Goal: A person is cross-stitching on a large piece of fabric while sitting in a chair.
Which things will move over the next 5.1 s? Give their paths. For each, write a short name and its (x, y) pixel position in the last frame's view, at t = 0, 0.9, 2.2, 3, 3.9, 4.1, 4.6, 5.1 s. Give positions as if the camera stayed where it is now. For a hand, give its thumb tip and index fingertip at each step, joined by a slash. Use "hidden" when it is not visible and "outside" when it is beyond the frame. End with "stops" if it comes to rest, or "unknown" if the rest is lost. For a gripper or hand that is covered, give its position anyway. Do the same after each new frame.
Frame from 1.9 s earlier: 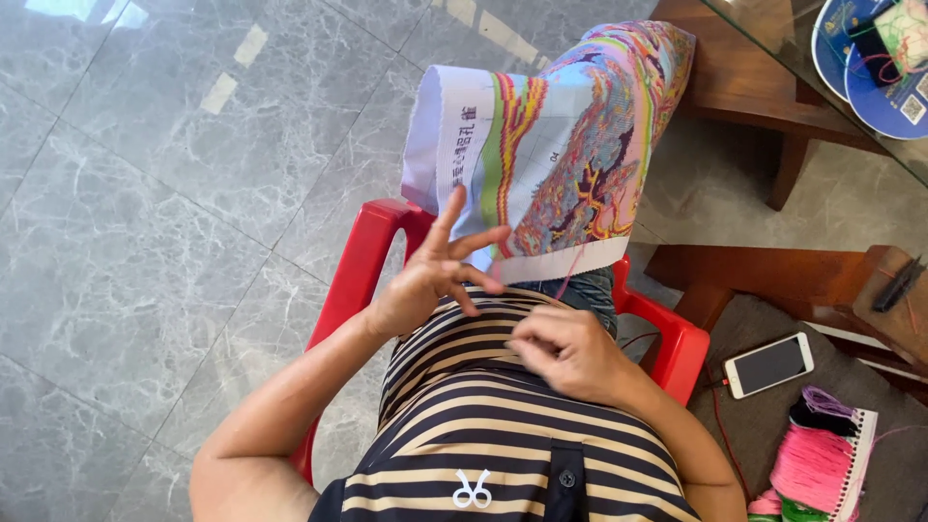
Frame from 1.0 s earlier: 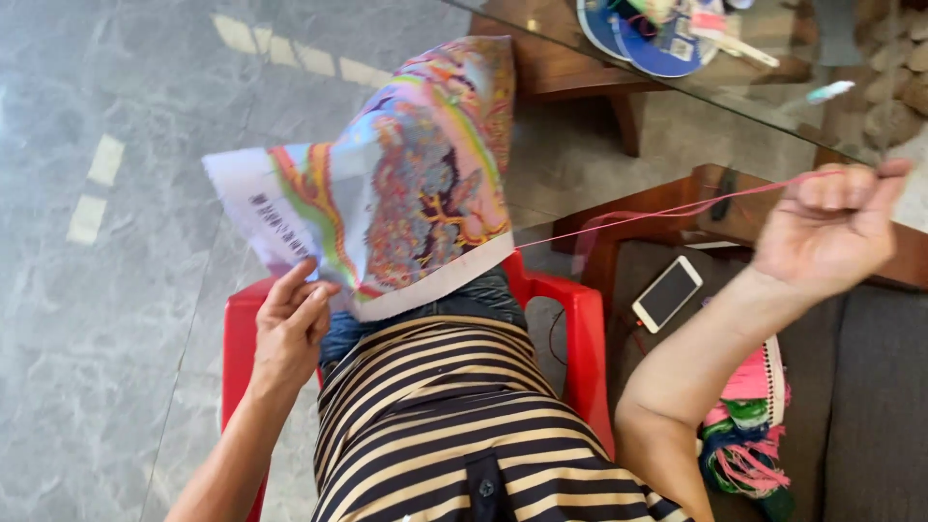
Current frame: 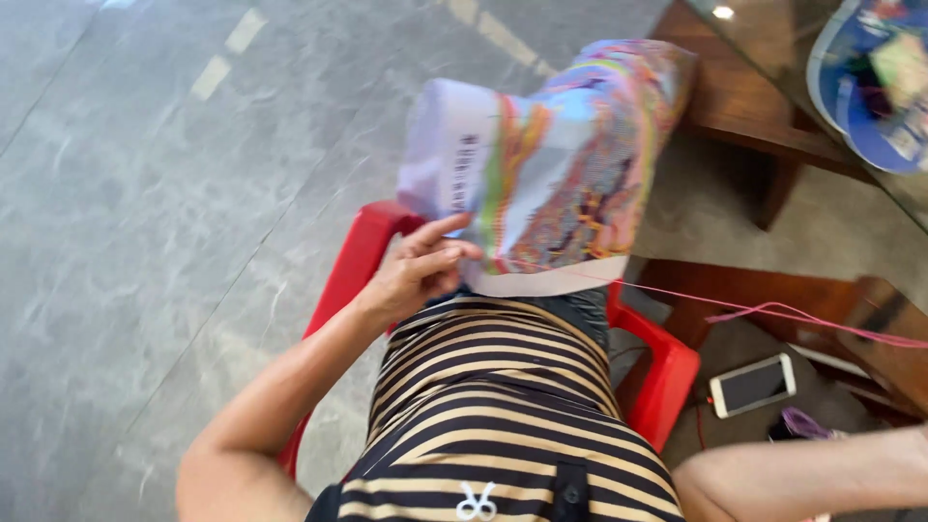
colorful cross-stitch fabric: (551, 171) (553, 181) (557, 151) (537, 118) (574, 131) (625, 216) (562, 190) (522, 167)
needle with pink thread: (768, 309) (553, 278) (479, 264) (505, 238) hidden hidden hidden (468, 272)
left hand: (458, 252)/(466, 216) (432, 255)/(478, 227) (465, 264)/(462, 217) (469, 242)/(454, 206) (609, 259)/(592, 261) (678, 448)/(663, 455) (446, 285)/(442, 284) (411, 284)/(396, 241)
right hand: (914, 351)/(925, 337) (515, 300)/(502, 294) (533, 213)/(534, 211) (547, 205)/(549, 208) (620, 247)/(629, 261) (732, 423)/(752, 444) (509, 290)/(506, 283) (498, 260)/(503, 261)

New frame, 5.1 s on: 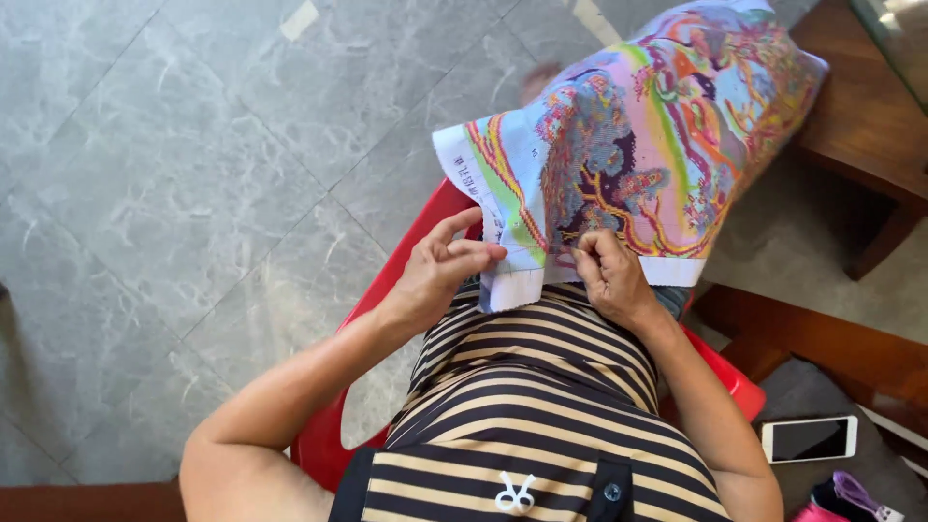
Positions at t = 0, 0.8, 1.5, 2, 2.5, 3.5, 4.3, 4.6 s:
colorful cross-stitch fabric: (631, 160) (649, 154) (648, 153) (643, 153) (645, 156) (636, 155) (640, 152) (646, 147)
needle with pink thread: (544, 258) (538, 263) (548, 250) (543, 249) (535, 258) (501, 272) (584, 249) (594, 255)
left hand: (488, 259)/(479, 211) (536, 275)/(545, 222) (538, 251)/(541, 251) (536, 258)/(546, 240) (510, 255)/(511, 257) (480, 234)/(479, 236) (504, 255)/(495, 202) (523, 259)/(485, 227)
right hand: (576, 252)/(581, 255) (542, 254)/(529, 249) (555, 248)/(550, 250) (554, 250)/(551, 253) (547, 253)/(545, 258) (543, 237)/(544, 241) (596, 212)/(593, 222) (614, 209)/(613, 219)

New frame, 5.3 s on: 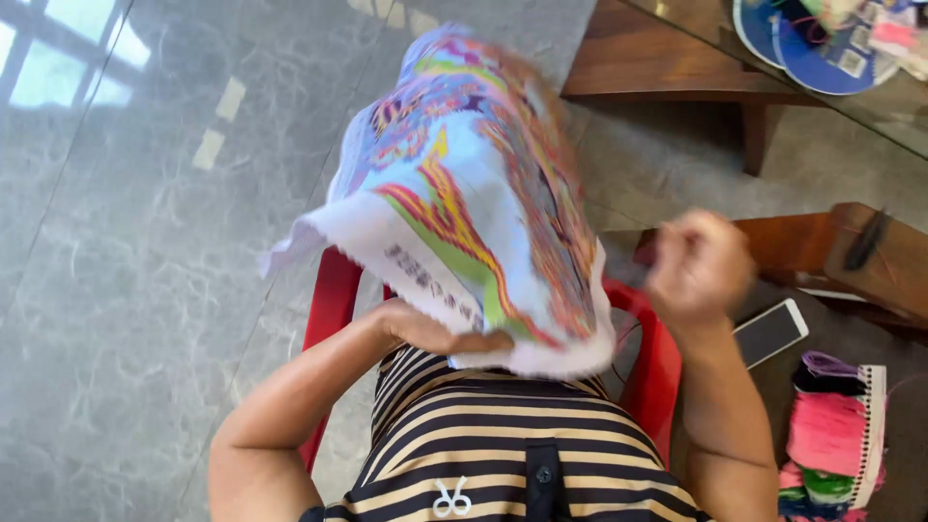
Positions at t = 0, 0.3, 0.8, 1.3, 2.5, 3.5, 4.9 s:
colorful cross-stitch fabric: (464, 210) (501, 217) (498, 183) (522, 160) (517, 159) (520, 168) (524, 158)
needle with pink thread: (626, 276) (734, 361) (505, 230) (479, 240) (461, 246) (441, 273) (432, 247)
left hand: (482, 318)/(502, 298) (449, 318)/(466, 292) (432, 276)/(418, 261) (457, 251)/(439, 232) (416, 270)/(419, 255) (430, 291)/(415, 285) (423, 251)/(406, 231)
right hand: (670, 223)/(667, 249) (830, 327)/(819, 332) (534, 223)/(532, 206) (495, 226)/(494, 222) (495, 225)/(497, 225) (453, 264)/(447, 254) (444, 233)/(435, 232)

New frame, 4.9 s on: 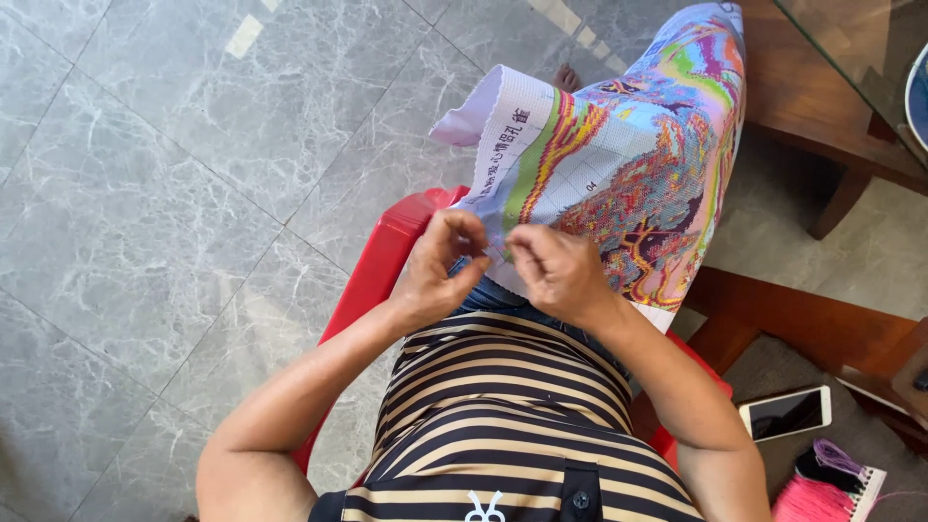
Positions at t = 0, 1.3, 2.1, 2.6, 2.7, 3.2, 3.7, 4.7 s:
left hand: (489, 259)/(480, 234) (478, 260)/(497, 272) (484, 254)/(502, 257) (486, 249)/(502, 258) (488, 251)/(505, 260) (478, 250)/(496, 256) (478, 253)/(493, 259) (485, 257)/(492, 250)
right hand: (516, 245)/(507, 241) (513, 263)/(500, 228) (504, 253)/(495, 245) (506, 254)/(498, 246) (506, 255)/(500, 247) (514, 245)/(498, 240) (514, 245)/(503, 238) (505, 253)/(491, 254)

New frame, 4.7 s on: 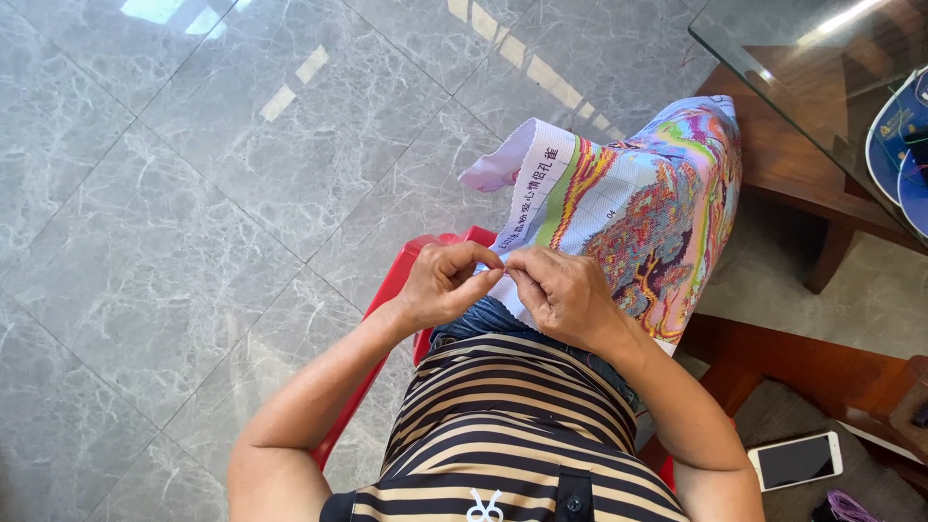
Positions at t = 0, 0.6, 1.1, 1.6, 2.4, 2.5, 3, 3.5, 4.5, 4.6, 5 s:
right hand: (514, 268)/(502, 269) (538, 259)/(531, 261) (520, 268)/(514, 266) (520, 276)/(515, 277) (518, 277)/(509, 275) (525, 277)/(514, 272) (518, 272)/(507, 271) (513, 265)/(507, 270) (518, 269)/(511, 272) (529, 261)/(520, 263) (520, 269)/(515, 275)

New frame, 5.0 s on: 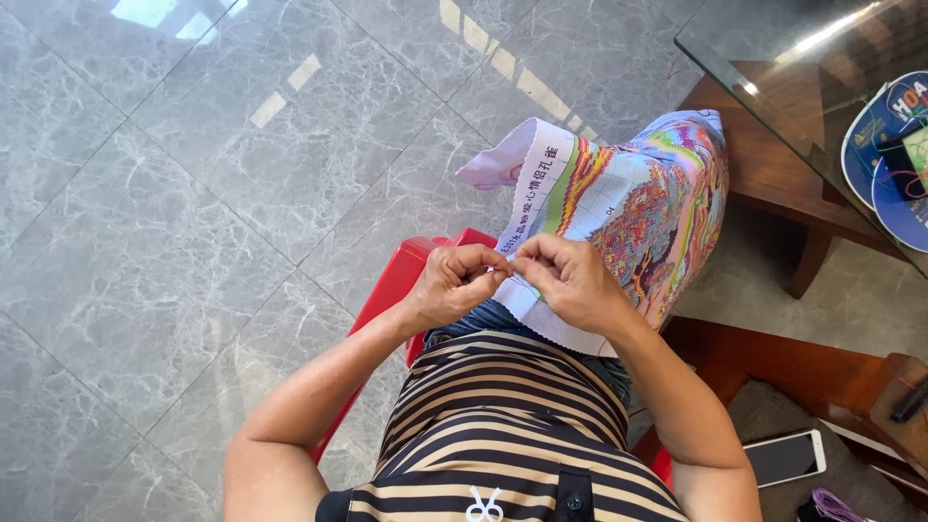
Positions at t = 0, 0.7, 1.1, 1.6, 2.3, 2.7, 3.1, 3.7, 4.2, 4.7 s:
needle with pink thread: (512, 270) (512, 270) (525, 279) (507, 271) (520, 274) (505, 262) (540, 283) (541, 284) (554, 291) (559, 283)
left hand: (501, 272)/(510, 268) (499, 273)/(507, 268) (499, 275)/(511, 268) (499, 270)/(506, 264) (488, 258)/(493, 255) (481, 252)/(480, 245) (452, 237)/(463, 205) (456, 239)/(464, 232) (532, 286)/(548, 259) (526, 264)/(543, 265)
right hand: (518, 265)/(513, 271) (517, 255)/(516, 266) (554, 228)/(550, 234) (516, 279)/(509, 274) (538, 264)/(532, 267) (527, 270)/(519, 271) (538, 258)/(534, 266) (538, 260)/(534, 264) (550, 268)/(549, 270) (598, 271)/(577, 256)

